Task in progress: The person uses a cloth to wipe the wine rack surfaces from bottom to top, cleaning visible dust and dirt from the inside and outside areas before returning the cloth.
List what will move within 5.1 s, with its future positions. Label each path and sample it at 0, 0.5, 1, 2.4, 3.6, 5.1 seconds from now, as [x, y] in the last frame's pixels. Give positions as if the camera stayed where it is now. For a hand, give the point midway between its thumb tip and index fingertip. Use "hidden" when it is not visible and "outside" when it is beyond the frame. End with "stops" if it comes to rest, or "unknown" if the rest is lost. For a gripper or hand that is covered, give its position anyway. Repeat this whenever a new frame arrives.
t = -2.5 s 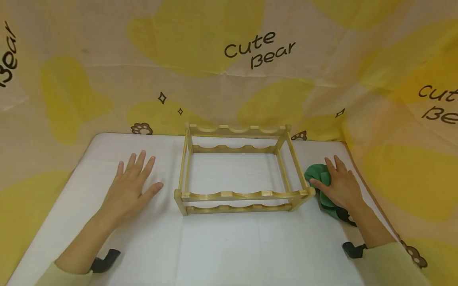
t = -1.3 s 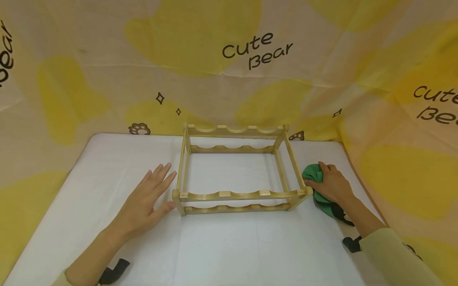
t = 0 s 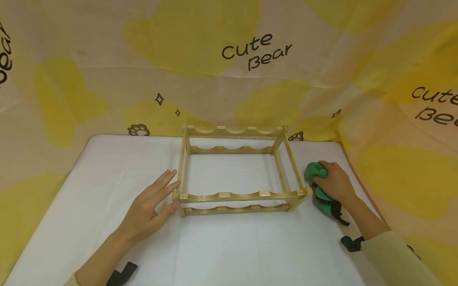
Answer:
green cloth with black trim: [323, 188] [329, 184] [333, 182] [333, 191] [300, 228] [271, 227]
right hand: [315, 170] [322, 164] [328, 162] [325, 177] [287, 223] [257, 225]

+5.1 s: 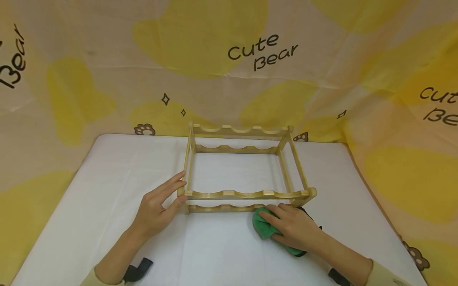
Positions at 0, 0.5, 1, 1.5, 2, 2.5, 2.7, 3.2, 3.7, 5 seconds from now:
green cloth with black trim: [276, 227] [259, 225] [241, 224] [225, 223] [213, 223] [224, 223] [230, 223] [249, 227] [273, 226] [311, 224]
right hand: [262, 225] [245, 223] [225, 224] [209, 222] [199, 222] [208, 222] [213, 223] [232, 227] [258, 225] [298, 222]

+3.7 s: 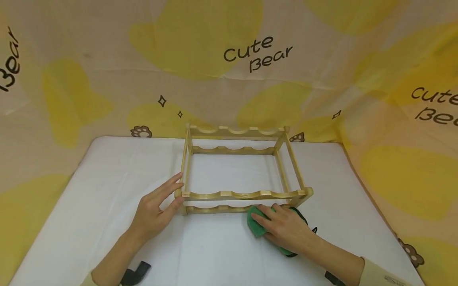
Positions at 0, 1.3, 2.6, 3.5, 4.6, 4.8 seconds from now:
green cloth with black trim: [270, 226] [307, 223] [314, 214] [281, 211] [232, 209] [222, 209]
right hand: [255, 225] [294, 221] [302, 211] [268, 210] [214, 210] [205, 210]

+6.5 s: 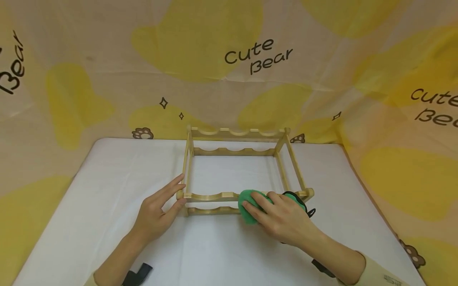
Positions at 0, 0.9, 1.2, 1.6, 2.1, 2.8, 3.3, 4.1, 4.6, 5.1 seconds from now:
green cloth with black trim: [263, 211] [297, 213] [306, 212] [313, 200] [304, 158] [263, 130] [242, 130] [226, 147] [220, 155] [220, 159]
right hand: [247, 209] [283, 210] [290, 210] [299, 197] [292, 154] [251, 129] [229, 129] [213, 151] [208, 160] [207, 163]

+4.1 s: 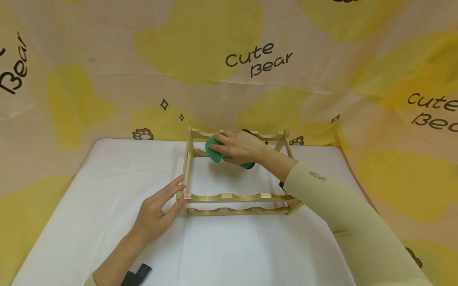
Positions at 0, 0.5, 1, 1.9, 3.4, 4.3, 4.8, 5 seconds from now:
green cloth with black trim: [225, 149] [220, 156] [220, 160] [233, 160] [219, 157] [221, 150] [241, 145] [248, 145]
right hand: [213, 152] [208, 161] [206, 164] [220, 161] [206, 157] [209, 149] [228, 147] [235, 146]

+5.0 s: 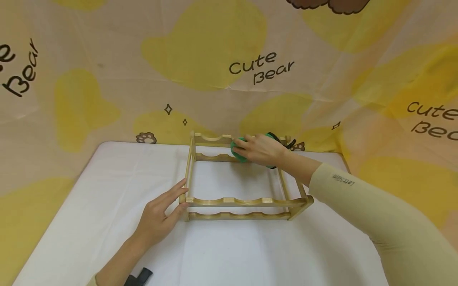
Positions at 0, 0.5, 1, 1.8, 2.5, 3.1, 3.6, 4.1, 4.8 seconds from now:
green cloth with black trim: [250, 149] [246, 149] [228, 148] [242, 146] [259, 148] [261, 146] [275, 143] [303, 147] [338, 167]
right hand: [238, 150] [234, 150] [216, 147] [230, 145] [249, 148] [249, 147] [266, 143] [294, 141] [332, 157]

